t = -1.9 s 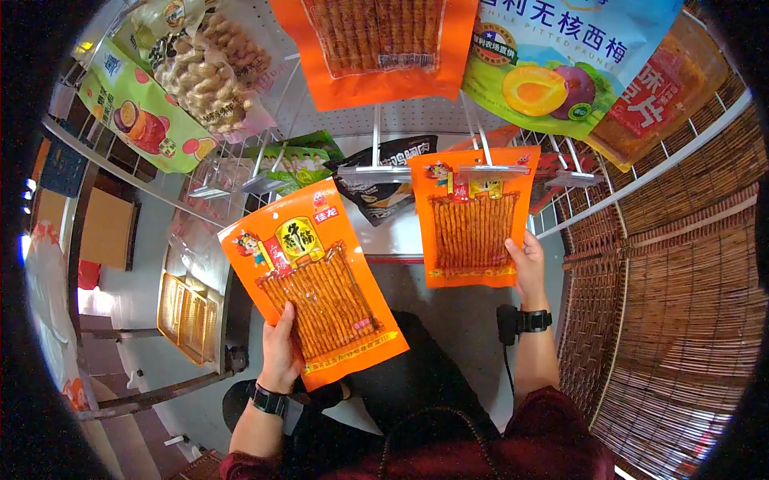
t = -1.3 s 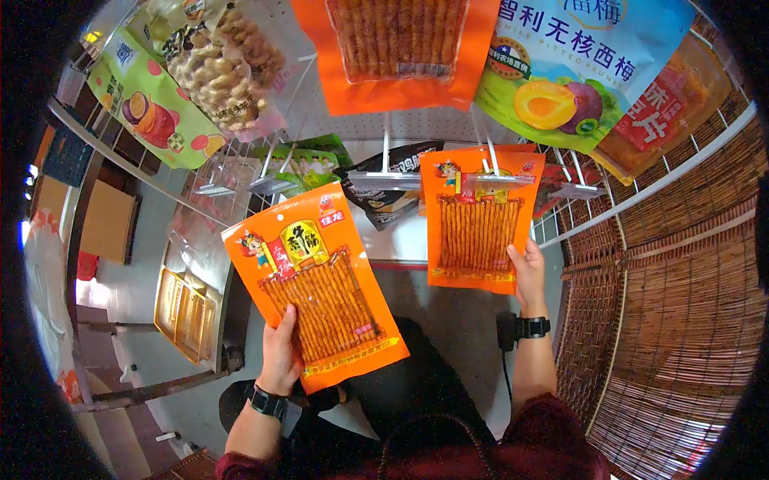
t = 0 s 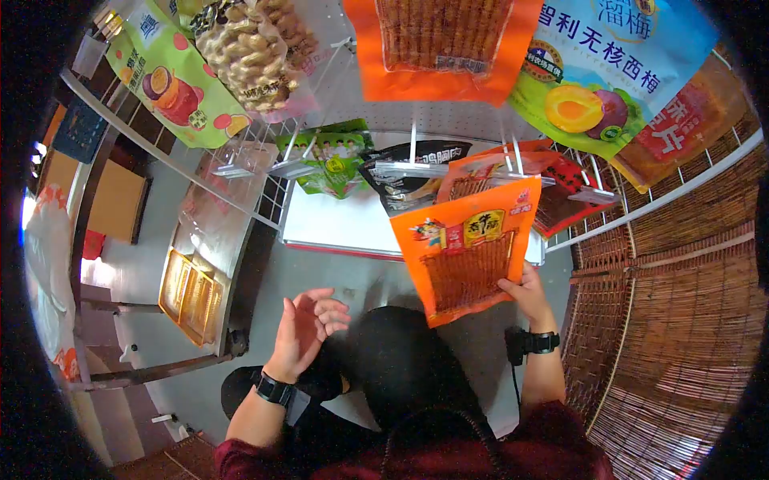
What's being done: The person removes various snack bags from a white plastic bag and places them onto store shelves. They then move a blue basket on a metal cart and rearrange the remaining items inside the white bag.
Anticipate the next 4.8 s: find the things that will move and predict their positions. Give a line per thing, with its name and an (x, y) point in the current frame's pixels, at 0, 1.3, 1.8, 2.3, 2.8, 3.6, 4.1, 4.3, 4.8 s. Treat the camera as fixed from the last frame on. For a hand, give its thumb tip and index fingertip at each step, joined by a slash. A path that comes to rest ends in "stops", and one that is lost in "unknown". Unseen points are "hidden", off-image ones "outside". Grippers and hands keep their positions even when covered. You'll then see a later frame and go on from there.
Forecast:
orange spicy strip snack packet: (469, 250) (496, 221) (495, 223) (495, 219) (480, 193) stops
left hand: (283, 297)/(330, 292) (295, 295)/(328, 294) (298, 294)/(331, 293) (298, 294)/(332, 294) (304, 300)/(332, 302) (221, 335)/(235, 330) unknown
right hand: (497, 283)/(498, 255) (513, 259)/(518, 240) (512, 261)/(517, 244) (511, 259)/(518, 240) (489, 261)/(489, 260) (408, 353)/(409, 345) (557, 365)/(550, 361) (563, 443)/(559, 435) (206, 468)/(221, 450)

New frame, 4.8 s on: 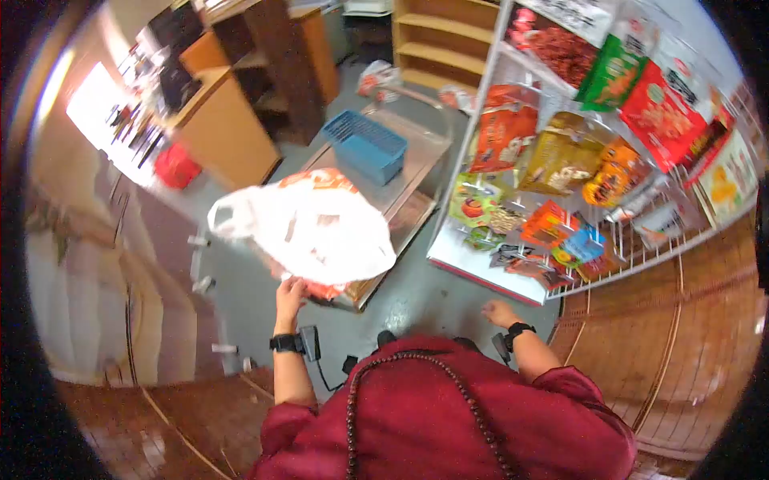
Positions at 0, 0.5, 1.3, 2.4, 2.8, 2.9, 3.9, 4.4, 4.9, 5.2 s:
left hand: (302, 280)/(304, 279) (330, 249)/(331, 248) (175, 237)/(179, 225) (162, 202)/(164, 204) (197, 177)/(198, 177) (192, 204)/(195, 203) (248, 148)/(253, 148) (268, 108)/(269, 112) (320, 59)/(319, 62) (320, 63)/(320, 65)
right hand: (484, 314)/(486, 310) (504, 353)/(507, 358) (413, 219)/(417, 205) (302, 169)/(307, 162) (297, 169)/(303, 164) (302, 174)/(310, 169) (281, 220)/(302, 220) (348, 182)/(348, 190) (409, 127)/(412, 139) (407, 146)/(411, 152)

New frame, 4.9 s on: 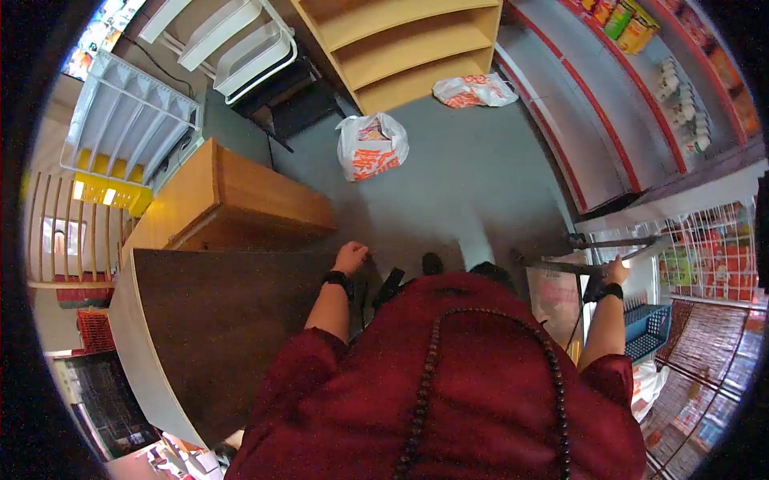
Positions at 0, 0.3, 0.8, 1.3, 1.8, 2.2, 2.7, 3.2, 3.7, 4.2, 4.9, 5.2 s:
metal cart: (607, 306) (607, 306) (607, 306) (607, 306) (607, 306) (607, 306) (607, 306) (614, 337) (615, 298) (605, 271) (590, 224) (583, 199)
blue plastic basket: (643, 330) (643, 330) (643, 330) (643, 330) (643, 330) (643, 330) (643, 330) (643, 330) (642, 285) (630, 244) (609, 193) (601, 166)
crumpled white plastic bag with orange print: (646, 386) (646, 386) (646, 386) (646, 386) (646, 386) (646, 386) (646, 386) (646, 386) (634, 377) (635, 339) (640, 279) (646, 236)
left hand: (367, 249)/(364, 251) (359, 244)/(357, 244) (339, 207)/(342, 214) (335, 185)/(332, 189) (337, 162)/(334, 164) (357, 146)/(357, 150) (371, 94)/(371, 98) (449, 74)/(445, 79) (427, 87)/(423, 91) (411, 72)/(409, 74) (416, 67)/(414, 69) (449, 58)/(446, 61)
right hand: (605, 251)/(610, 258) (612, 271)/(623, 276) (615, 255)/(620, 255) (471, 122)/(476, 125) (386, 128)/(388, 131) (486, 163)/(488, 168) (583, 245)/(590, 261) (626, 250)/(623, 263) (613, 202)/(613, 218) (585, 160)/(586, 174) (548, 111)/(557, 127) (525, 80)/(535, 101)

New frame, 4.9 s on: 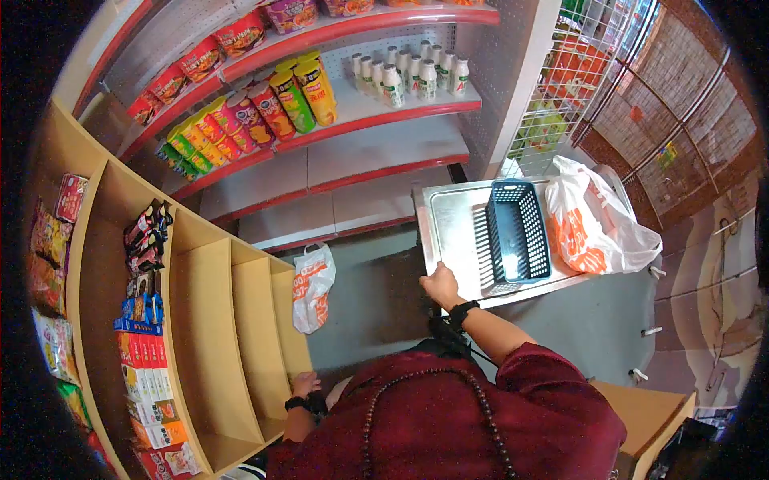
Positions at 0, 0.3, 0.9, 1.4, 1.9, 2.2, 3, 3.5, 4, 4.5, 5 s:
metal cart: (517, 240) (497, 248) (488, 252) (489, 255) (466, 252) (458, 245) (460, 231) stops
blue plastic basket: (518, 233) (498, 240) (489, 243) (480, 245) (449, 238) (438, 232) (446, 225) (441, 229) (501, 184) (552, 211) (550, 212)
crumpled white plastic bag with orange print: (595, 222) (580, 224) (571, 225) (561, 223) (542, 215) (534, 213) (515, 227) stops
left hand: (313, 372)/(313, 373) (318, 345)/(319, 348) (400, 280)/(385, 283) (394, 283)/(381, 287) (352, 276)/(345, 278) (342, 269)/(334, 266) (398, 263)/(387, 246) (419, 283)/(405, 275) (388, 305)/(377, 299) (358, 382)/(356, 384) (421, 458)/(417, 455)
right hand: (425, 278)/(439, 268) (392, 298)/(410, 287) (617, 214)/(623, 206) (613, 234)/(620, 237) (597, 227)/(606, 233) (591, 223)/(599, 229) (531, 220)/(536, 207) (464, 252)/(469, 241) (529, 207)/(524, 202) (575, 227)/(579, 216) (511, 202)/(509, 182)

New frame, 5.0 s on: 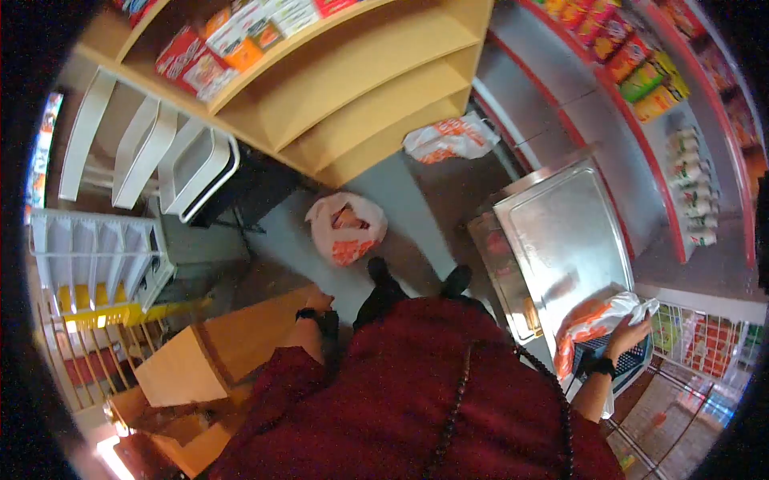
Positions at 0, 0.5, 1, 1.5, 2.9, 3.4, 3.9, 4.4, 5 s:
white plastic bag full of snacks: (346, 228) (346, 228) (346, 228) (349, 227) (337, 188) (720, 287) (658, 271) (604, 246) (574, 239)
left hand: (330, 310)/(331, 304) (300, 272)/(302, 272) (320, 240)/(313, 237) (327, 218)/(318, 207) (257, 151)/(259, 156) unknown
right hand: (632, 316)/(647, 310) (424, 238)/(424, 232) (355, 230)/(356, 227) (373, 222)/(387, 214) (402, 211)/(416, 216) unknown

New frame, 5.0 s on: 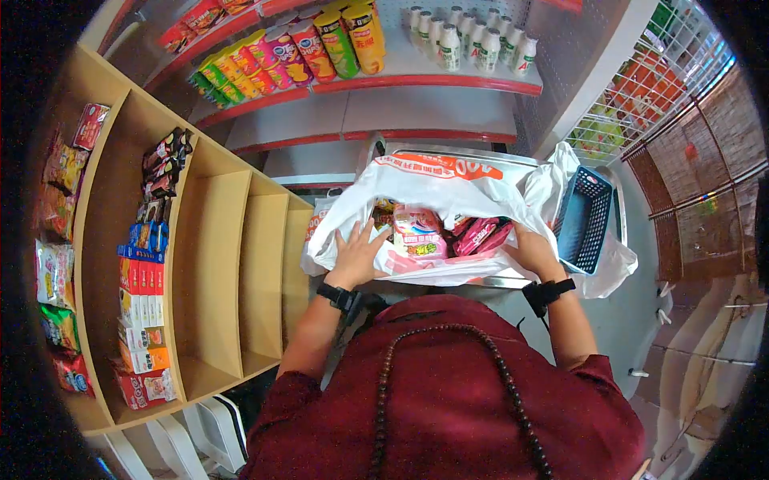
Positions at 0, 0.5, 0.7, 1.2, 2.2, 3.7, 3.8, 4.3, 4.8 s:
white plastic bag full of snacks: (433, 222) (430, 212) (424, 214) (426, 206) stops
dark red and white snack packet: (463, 226) (463, 226) (445, 207) (425, 221) (327, 234) (223, 252) (221, 254) (234, 253) (227, 259)
left hand: (384, 272)/(389, 229) (383, 215)/(375, 195) (380, 244)/(377, 233) (338, 263)/(334, 254) (379, 242)/(364, 195) (218, 272)/(212, 260) (219, 273)/(212, 261) (228, 278)/(220, 267) (231, 271)/(221, 260)
right hand: (507, 247)/(514, 218) (491, 206)/(496, 190) (462, 228)/(469, 222) (446, 230)/(458, 221) (412, 230)/(417, 231) (473, 243)/(481, 215) (473, 245)/(476, 220) (490, 201)/(493, 196) (479, 236)/(472, 218)

